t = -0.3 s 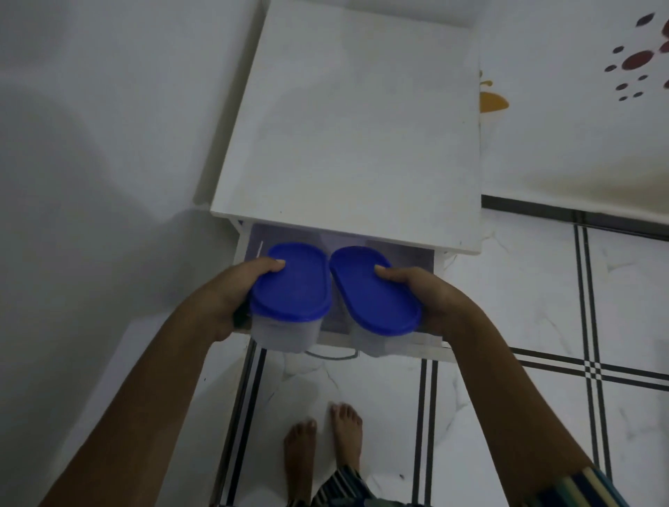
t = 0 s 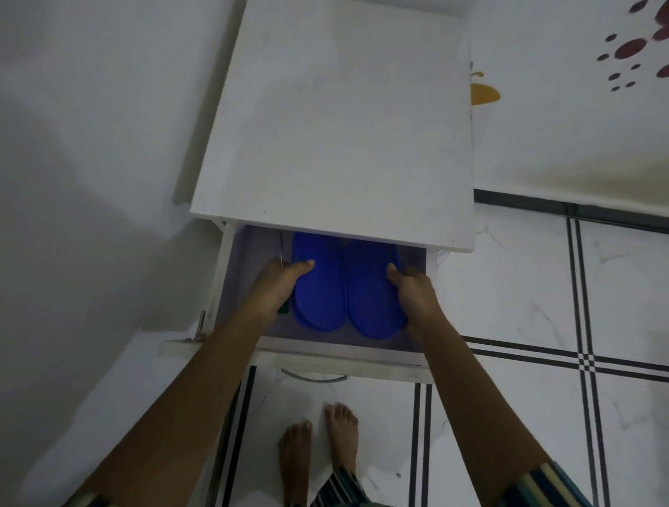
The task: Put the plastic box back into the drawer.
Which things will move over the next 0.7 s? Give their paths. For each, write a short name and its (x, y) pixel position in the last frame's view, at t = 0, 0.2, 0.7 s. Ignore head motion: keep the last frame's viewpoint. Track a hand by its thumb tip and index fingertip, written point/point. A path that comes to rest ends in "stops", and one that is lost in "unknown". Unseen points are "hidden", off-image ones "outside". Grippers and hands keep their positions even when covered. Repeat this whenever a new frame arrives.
clear plastic box with blue lid: (319, 282) (315, 286) (301, 282)
left hand: (318, 256)/(310, 268) (311, 260)/(295, 269) (294, 299)/(260, 272)
right hand: (388, 264)/(382, 269) (391, 275)/(383, 277) (341, 336)/(370, 302)

